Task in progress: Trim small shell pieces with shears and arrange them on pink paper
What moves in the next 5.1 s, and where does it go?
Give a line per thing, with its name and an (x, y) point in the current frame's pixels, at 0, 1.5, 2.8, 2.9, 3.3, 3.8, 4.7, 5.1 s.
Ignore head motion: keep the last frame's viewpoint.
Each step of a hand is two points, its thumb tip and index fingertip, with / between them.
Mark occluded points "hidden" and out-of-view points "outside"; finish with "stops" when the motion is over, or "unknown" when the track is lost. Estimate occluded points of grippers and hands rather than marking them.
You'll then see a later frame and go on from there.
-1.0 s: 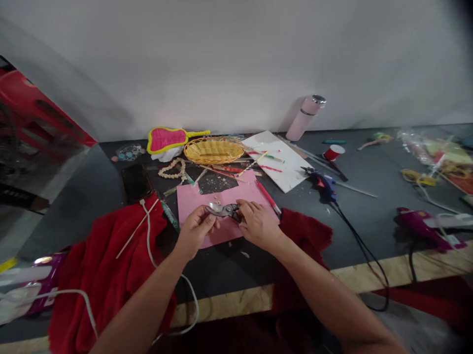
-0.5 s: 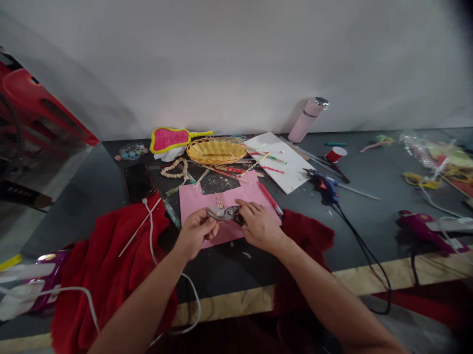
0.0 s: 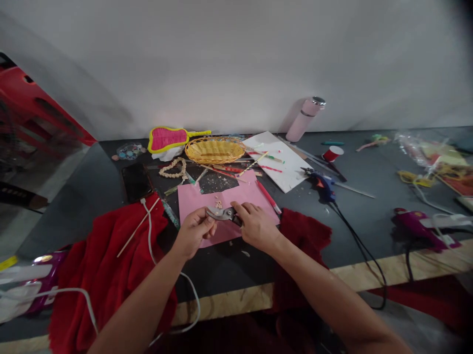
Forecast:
right hand: (244, 222)/(232, 203) (240, 224)/(235, 218) (240, 222)/(234, 220) (240, 220)/(235, 217) (243, 220)/(235, 214) (243, 223)/(232, 214) (241, 223)/(233, 219) (242, 221)/(235, 218)

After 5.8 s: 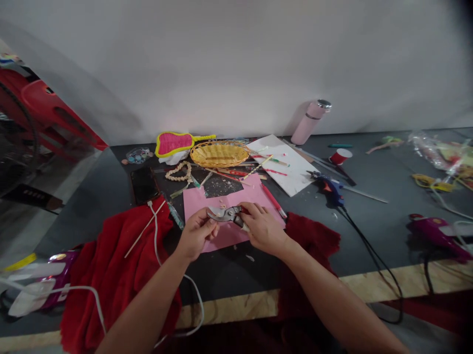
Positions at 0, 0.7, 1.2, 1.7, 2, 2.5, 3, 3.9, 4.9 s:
red-handled pruning shears: (232, 213) (231, 215) (234, 217) (233, 215) (230, 218) (232, 216) (232, 217) (245, 201) (255, 192)
small pale shell piece: hidden hidden hidden hidden hidden hidden hidden (211, 210) (198, 205)
left hand: (218, 219)/(219, 220) (217, 215)/(216, 217) (219, 217)/(218, 220) (217, 216)/(217, 217) (214, 214)/(214, 218) (217, 216)/(217, 218) (217, 215)/(216, 217) (213, 210)/(210, 216) (204, 208)/(203, 204)
right hand: (248, 226)/(238, 218) (247, 231)/(239, 227) (249, 233)/(241, 231) (249, 228)/(240, 224) (246, 234)/(238, 227) (248, 232)/(239, 226) (247, 232)/(238, 227) (250, 214)/(248, 210) (231, 190)/(234, 190)

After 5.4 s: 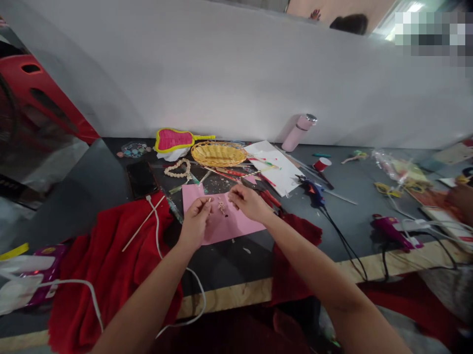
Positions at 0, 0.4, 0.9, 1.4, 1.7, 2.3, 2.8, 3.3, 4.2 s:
small pale shell piece: (211, 201) (227, 210) stops
left hand: (212, 203)/(213, 201) (228, 210)/(227, 214) (231, 213)/(229, 218) stops
right hand: (230, 193)/(231, 198) (232, 207)/(231, 211) (232, 208)/(232, 212) (232, 211)/(228, 209) stops

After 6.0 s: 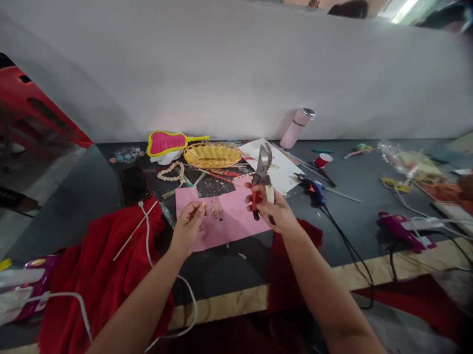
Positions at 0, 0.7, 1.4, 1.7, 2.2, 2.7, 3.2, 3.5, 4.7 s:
red-handled pruning shears: (262, 179) (225, 210) (225, 214) (225, 212) (226, 214) (224, 216) (227, 210) (226, 212) (224, 216)
left hand: (205, 207)/(206, 209) (209, 210)/(209, 216) (207, 213)/(208, 220) (208, 211)/(209, 217) (210, 214)/(210, 219) (212, 215)/(208, 219) (211, 212)/(207, 215) (211, 214)/(208, 219) (212, 215)/(211, 218)
right hand: (258, 204)/(252, 190) (243, 227)/(229, 214) (235, 224)/(228, 205) (237, 222)/(229, 204) (239, 226)/(228, 203) (237, 228)/(225, 206) (240, 222)/(232, 215) (243, 227)/(230, 216) (238, 227)/(226, 207)

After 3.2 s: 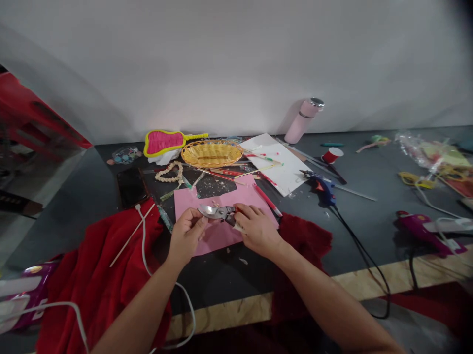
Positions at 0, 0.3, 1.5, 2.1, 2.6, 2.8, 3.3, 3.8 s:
right hand: (241, 225)/(232, 218) (244, 231)/(230, 219) (238, 231)/(225, 209) (242, 226)/(232, 219) stops

